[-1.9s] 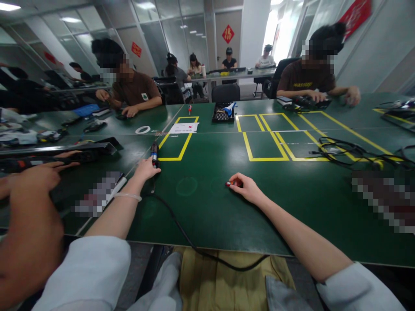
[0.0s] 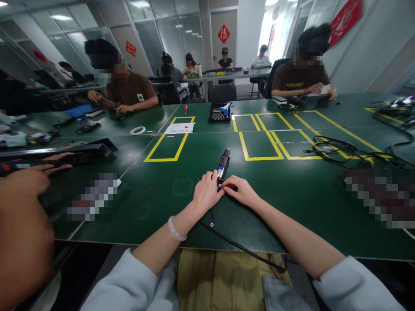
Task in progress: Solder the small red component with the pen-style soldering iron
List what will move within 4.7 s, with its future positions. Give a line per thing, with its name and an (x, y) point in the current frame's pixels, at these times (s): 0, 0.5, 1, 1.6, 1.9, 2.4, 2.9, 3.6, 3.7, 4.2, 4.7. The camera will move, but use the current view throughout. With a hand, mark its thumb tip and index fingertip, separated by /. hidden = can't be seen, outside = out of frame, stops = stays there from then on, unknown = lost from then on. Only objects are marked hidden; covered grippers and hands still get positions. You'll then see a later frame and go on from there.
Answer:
black pen-style corded soldering iron: (222, 168) (217, 165) (183, 157) (157, 152) stops
small red component: (220, 187) (212, 182) (202, 175) (191, 167) (185, 164) (225, 182) stops
left hand: (223, 188)/(218, 171) (216, 185)/(210, 168) (182, 172)/(176, 161) (155, 165)/(150, 162) (186, 165)/(184, 165) (226, 183)/(225, 182) (226, 185)/(224, 181) (225, 182)/(225, 180) (225, 182)/(225, 180) (214, 172)/(216, 169) (157, 169)/(151, 159)
right hand: (225, 188)/(222, 188) (227, 187)/(223, 185) (227, 187)/(224, 187) (226, 187)/(223, 188) (226, 187)/(224, 188) (226, 185)/(228, 182) stops

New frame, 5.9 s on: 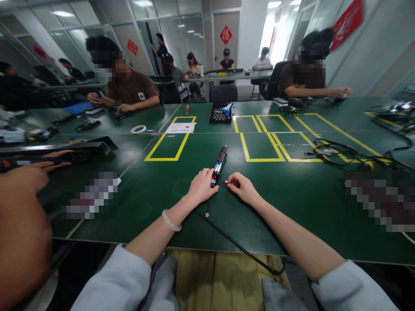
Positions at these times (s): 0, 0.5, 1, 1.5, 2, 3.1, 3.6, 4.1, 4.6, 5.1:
black pen-style corded soldering iron: (219, 167) (229, 168) (230, 167) (213, 163) (176, 155) (159, 153) stops
small red component: (226, 182) (226, 183) (227, 182) hidden hidden (211, 175) (226, 184) stops
left hand: (218, 186)/(216, 172) (226, 189)/(225, 173) (229, 184)/(224, 168) (212, 179)/(206, 166) (176, 167)/(169, 159) (214, 170)/(215, 170) (226, 185)/(229, 177) (227, 185)/(225, 183) stops

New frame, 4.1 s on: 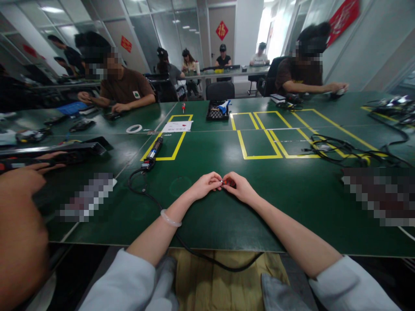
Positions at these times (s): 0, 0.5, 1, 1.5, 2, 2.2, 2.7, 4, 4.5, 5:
black pen-style corded soldering iron: (153, 152) (153, 152) (153, 152) (153, 152) (153, 152) (153, 152) (152, 153) (220, 166) (223, 166) (224, 165)
left hand: (224, 184)/(222, 182) (224, 186)/(224, 182) (224, 184)/(224, 183) (220, 179)/(224, 178) (188, 164)/(186, 154) (163, 163)/(149, 151) (154, 169)/(147, 157) (221, 186)/(220, 170) (223, 186)/(221, 170) (226, 181)/(221, 166)

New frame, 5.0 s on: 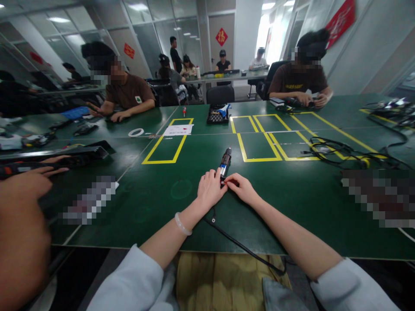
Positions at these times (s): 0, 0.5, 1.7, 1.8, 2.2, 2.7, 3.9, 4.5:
black pen-style corded soldering iron: (224, 168) (207, 164) (153, 157) stops
small red component: (225, 183) hidden hidden (188, 167) (221, 186) stops
left hand: (226, 184)/(221, 169) (206, 180)/(202, 166) (169, 160)/(168, 161) (187, 161)/(189, 163) (223, 183)/(226, 176) (220, 182)/(221, 187) (181, 167)/(177, 157) (156, 172)/(151, 164)
right hand: (228, 183)/(225, 183) (228, 183)/(226, 184) (226, 185)/(225, 186) (226, 184)/(225, 185) (222, 191)/(222, 188) stops

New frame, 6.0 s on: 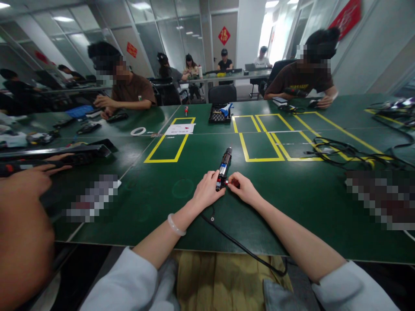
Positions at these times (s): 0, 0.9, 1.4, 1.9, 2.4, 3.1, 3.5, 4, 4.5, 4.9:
black pen-style corded soldering iron: (223, 168) (224, 168) (225, 167) (198, 162) (154, 156) (147, 158) stops
left hand: (224, 188)/(221, 172) (224, 188)/(221, 171) (227, 184)/(222, 168) (198, 178)/(192, 165) (156, 167)/(148, 161) (169, 161)/(166, 161) (224, 187)/(229, 180) (222, 183)/(223, 187) (224, 186)/(224, 186) (223, 189)/(222, 185)
right hand: (230, 185)/(230, 184) (226, 184)/(225, 184) (227, 185)/(225, 184) (229, 184)/(226, 183) (228, 185)/(226, 186) (228, 186)/(226, 186) (224, 192)/(222, 185) (225, 188)/(224, 185) stops

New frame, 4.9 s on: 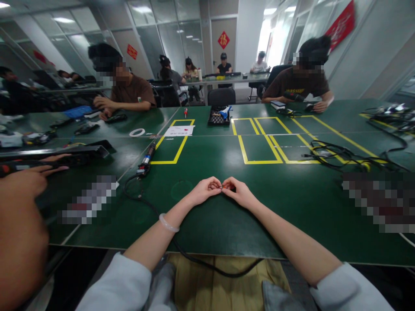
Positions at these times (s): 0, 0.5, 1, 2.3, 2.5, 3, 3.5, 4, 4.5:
black pen-style corded soldering iron: (147, 160) (147, 160) (147, 159) (220, 171) (221, 171) (223, 170) (210, 166) (164, 158) (155, 158)
left hand: (223, 191)/(221, 187) (193, 175)/(194, 169) (149, 174)/(144, 165) (221, 191)/(219, 172) (221, 192)/(220, 173) (226, 188)/(223, 171) (210, 183)/(207, 167) (166, 170)/(159, 161) (157, 170)/(151, 166)

